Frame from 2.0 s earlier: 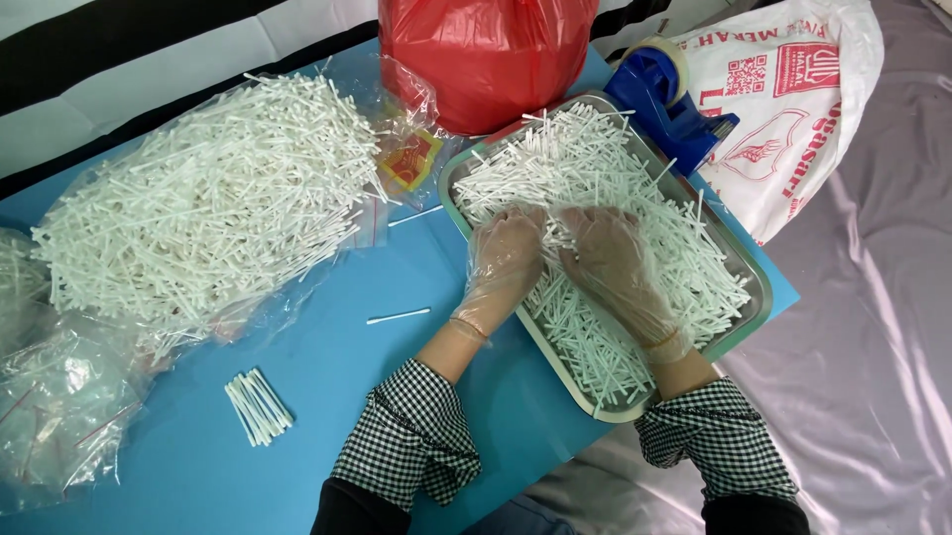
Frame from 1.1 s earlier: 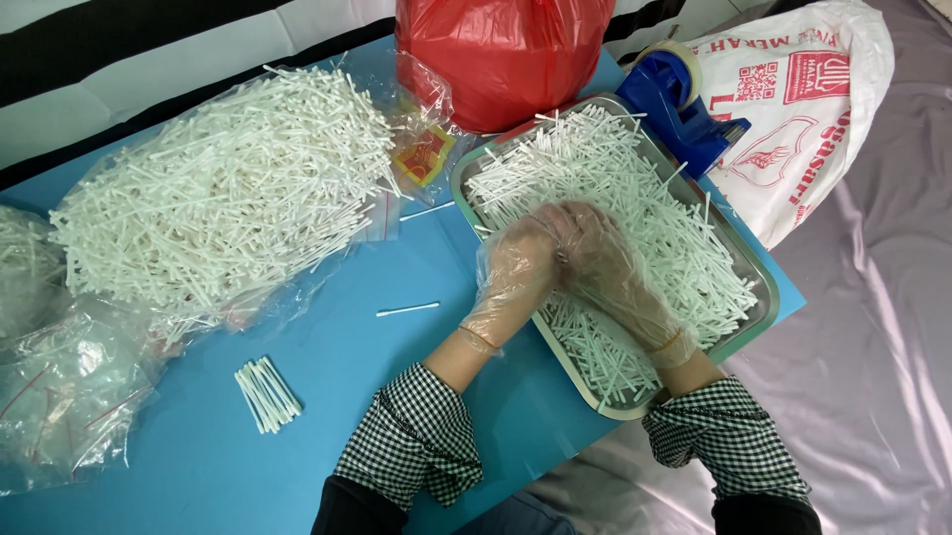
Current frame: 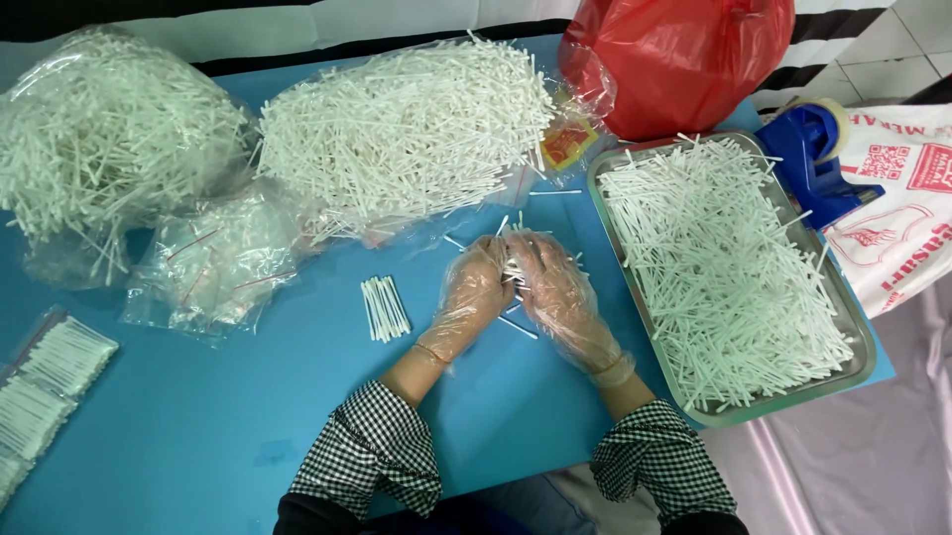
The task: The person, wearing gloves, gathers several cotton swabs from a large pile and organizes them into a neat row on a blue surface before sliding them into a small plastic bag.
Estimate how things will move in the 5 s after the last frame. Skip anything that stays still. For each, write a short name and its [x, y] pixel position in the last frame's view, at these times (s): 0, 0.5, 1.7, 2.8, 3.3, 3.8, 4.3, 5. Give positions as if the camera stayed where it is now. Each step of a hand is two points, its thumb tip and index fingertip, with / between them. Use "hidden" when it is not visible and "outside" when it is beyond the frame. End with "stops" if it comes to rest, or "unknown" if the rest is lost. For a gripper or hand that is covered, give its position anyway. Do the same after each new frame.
handful of loose cotton swabs: [515, 270] [522, 258] [509, 252] [538, 251] [512, 251] [527, 257] stops
small bunch of cotton swabs: hidden hidden hidden [479, 251] [468, 277] [454, 291] [451, 308] [470, 298]
left hand: [515, 278]/[506, 249] [547, 270]/[528, 221] [512, 284]/[483, 235] [488, 233]/[505, 246] [478, 277]/[482, 285] [461, 297]/[468, 303] [457, 308]/[470, 310] [475, 302]/[481, 321]
right hand: [522, 279]/[507, 234] [528, 277]/[516, 208] [517, 264]/[507, 232] [503, 270]/[512, 248] [523, 261]/[520, 226] [477, 306]/[475, 286] [459, 317]/[440, 289] [480, 290]/[479, 266]

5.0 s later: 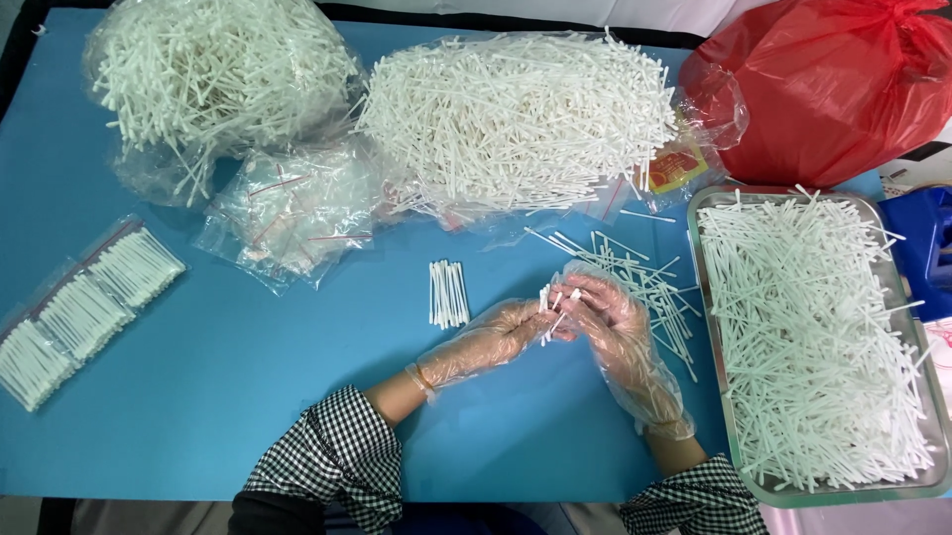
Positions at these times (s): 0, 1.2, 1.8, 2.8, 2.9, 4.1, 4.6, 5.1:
small bunch of cotton swabs: [555, 311] [555, 319] [563, 311] [555, 311] [554, 310] [537, 301] [551, 319] [541, 312]
left hand: [566, 319]/[566, 339] [556, 332]/[567, 340] [562, 324]/[561, 342] [573, 330]/[565, 351] [572, 329]/[568, 349] [551, 300]/[548, 320] [558, 322]/[557, 341] [548, 298]/[563, 304]
right hand: [564, 304]/[567, 279] [535, 328]/[533, 309] [556, 315]/[558, 296] [563, 303]/[552, 280] [562, 307]/[553, 282] [539, 335]/[533, 312] [551, 319]/[547, 307] [545, 339]/[533, 321]

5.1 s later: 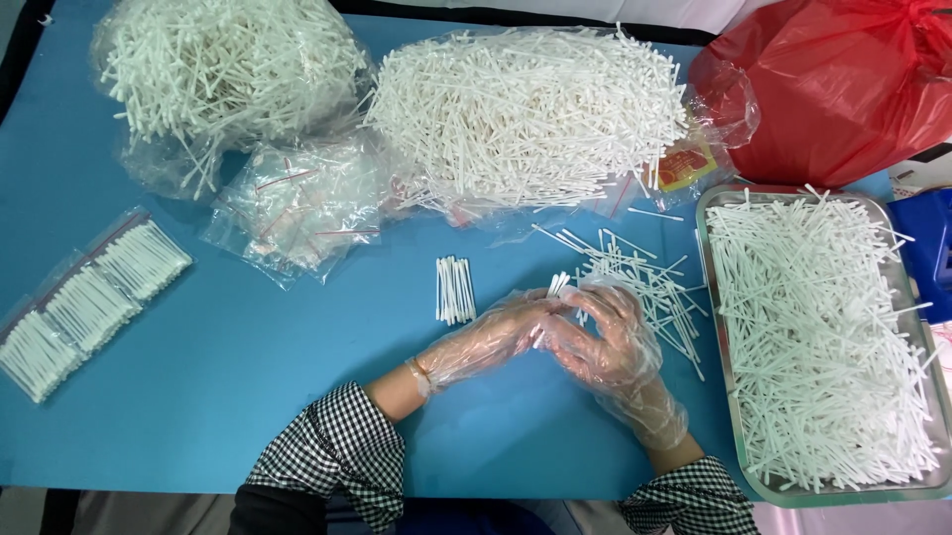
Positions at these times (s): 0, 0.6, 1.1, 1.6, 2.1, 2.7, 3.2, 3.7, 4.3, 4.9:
small bunch of cotton swabs: [549, 309] [554, 314] [559, 336] [504, 345] [458, 296] hidden hidden hidden hidden hidden
neat bundle of cotton swabs: [455, 290] [455, 290] [455, 290] [455, 290] [443, 288] [445, 284] [431, 298] stops
small clear zip bag: hidden hidden hidden hidden hidden hidden hidden [314, 230] [310, 246] [403, 284]
left hand: [556, 296]/[571, 301] [563, 321]/[562, 321] [577, 345]/[566, 366] [509, 361]/[483, 382] [433, 293]/[425, 256] [430, 302]/[421, 253] [354, 253]/[336, 214] [309, 249]/[289, 209] [372, 277]/[297, 200] [425, 312]/[399, 242]
right hand: [554, 337]/[542, 318] [556, 315]/[550, 300] [559, 329]/[545, 291] [495, 345]/[491, 308] [456, 264]/[453, 256] [452, 273]/[443, 240] [389, 254]/[381, 232] [340, 240]/[327, 218] [331, 249]/[335, 244] [405, 285]/[410, 274]

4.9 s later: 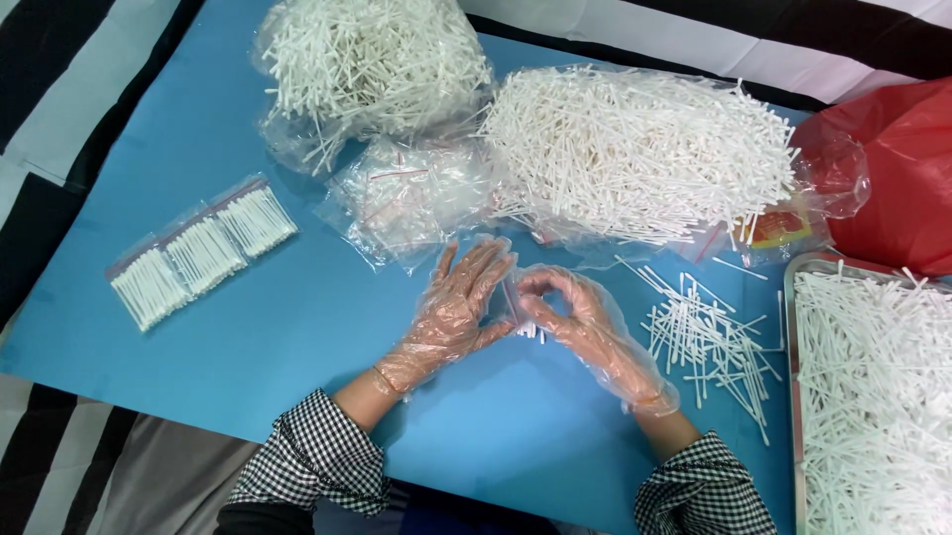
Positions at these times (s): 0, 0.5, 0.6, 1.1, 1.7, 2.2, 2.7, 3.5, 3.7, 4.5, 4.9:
neat bundle of cotton swabs: [531, 321] [531, 321] [531, 321] [531, 321] [531, 321] [531, 321] [531, 321] [525, 308] [529, 315] [543, 344] [547, 351]
small clear zip bag: [509, 294] [511, 310] [506, 319] [515, 312] [517, 297] [523, 298] [514, 285] [478, 294] [474, 295] [461, 294] [461, 294]
left hand: [515, 325]/[512, 255] [521, 329]/[531, 268] [515, 320]/[530, 269] [528, 348]/[536, 276] [514, 315]/[519, 288] [504, 309]/[503, 277] [506, 312]/[481, 229] [484, 318]/[485, 263] [491, 343]/[495, 252] [517, 352]/[529, 357] [544, 360]/[531, 356]
right hand: [518, 296]/[521, 286] [515, 310]/[513, 299] [506, 321]/[509, 312] [517, 311]/[520, 310] [528, 299]/[531, 294] [531, 298]/[533, 301] [539, 301]/[548, 302] [553, 320]/[505, 290] [552, 324]/[516, 294] [550, 352]/[557, 355] [555, 359]/[568, 365]

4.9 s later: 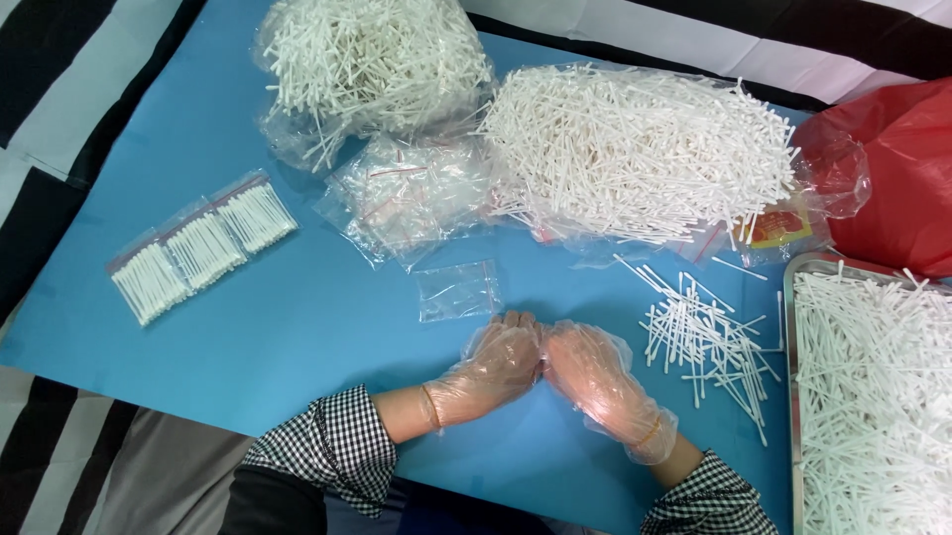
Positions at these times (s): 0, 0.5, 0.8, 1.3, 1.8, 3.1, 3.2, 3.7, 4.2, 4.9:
neat bundle of cotton swabs: [543, 348] [544, 350] [541, 338] [537, 319] [533, 302] [530, 299] [530, 301] [535, 301] [542, 305] [545, 312]
small clear zip bag: [457, 291] [457, 291] [457, 291] [457, 291] [460, 293] [497, 304] [500, 307] [504, 303] [513, 317] [533, 315]
left hand: [540, 357]/[526, 352] [553, 362]/[539, 352] [559, 337]/[554, 323] [534, 308]/[538, 268] [516, 330]/[526, 257] [526, 328]/[517, 267] [528, 336]/[520, 268] [523, 320]/[525, 249] [527, 335]/[543, 273] [552, 326]/[558, 269]
right hand: [551, 356]/[564, 362] [522, 384]/[522, 334] [534, 355]/[537, 339] [524, 344]/[521, 318] [539, 313]/[544, 300] [548, 310]/[547, 293] [545, 313]/[545, 295] [550, 309]/[547, 297] [557, 309]/[553, 308] [534, 325]/[547, 285]

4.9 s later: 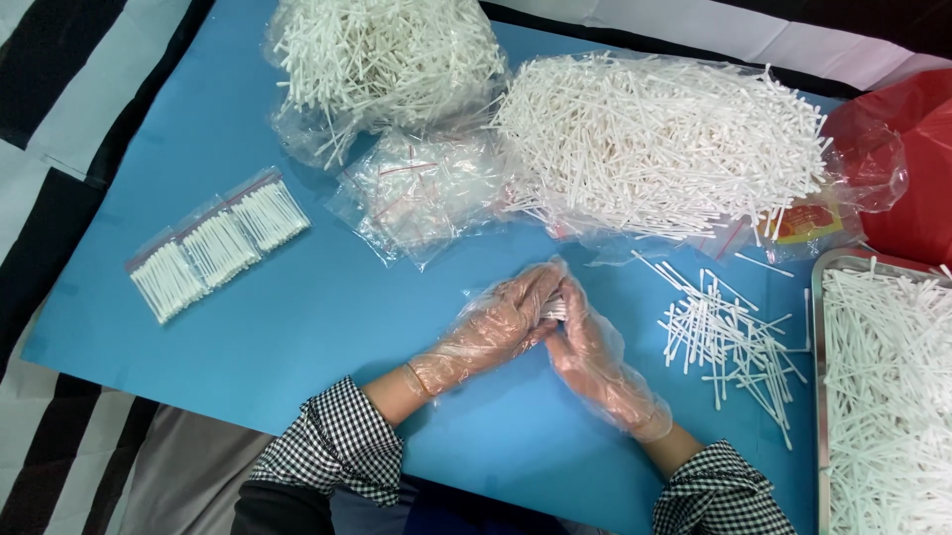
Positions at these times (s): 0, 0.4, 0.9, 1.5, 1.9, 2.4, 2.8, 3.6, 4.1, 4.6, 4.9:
neat bundle of cotton swabs: [553, 309] [546, 307] [543, 296] [548, 301] [550, 308] [545, 315] [546, 316] [548, 320] [555, 329] [553, 323] [549, 323]
small clear zip bag: [541, 312] [539, 310] [543, 296] [548, 301] [550, 304] [545, 311] [547, 312] [551, 314] [558, 322] [557, 317] [552, 317]
left hand: [561, 324]/[567, 265] [548, 329]/[551, 262] [558, 326]/[539, 254] [564, 309]/[555, 309] [552, 305]/[553, 314] [542, 306]/[548, 313] [538, 299]/[553, 313] [542, 307]/[549, 318] [551, 316]/[560, 316] [555, 320]/[559, 312] [555, 328]/[546, 324]
right hand: [542, 321]/[555, 281] [534, 324]/[563, 274] [569, 301]/[571, 297] [549, 301]/[561, 282] [566, 291]/[566, 278] [557, 298]/[556, 286] [563, 298]/[566, 289] [560, 298]/[559, 281] [553, 312]/[553, 292] stops

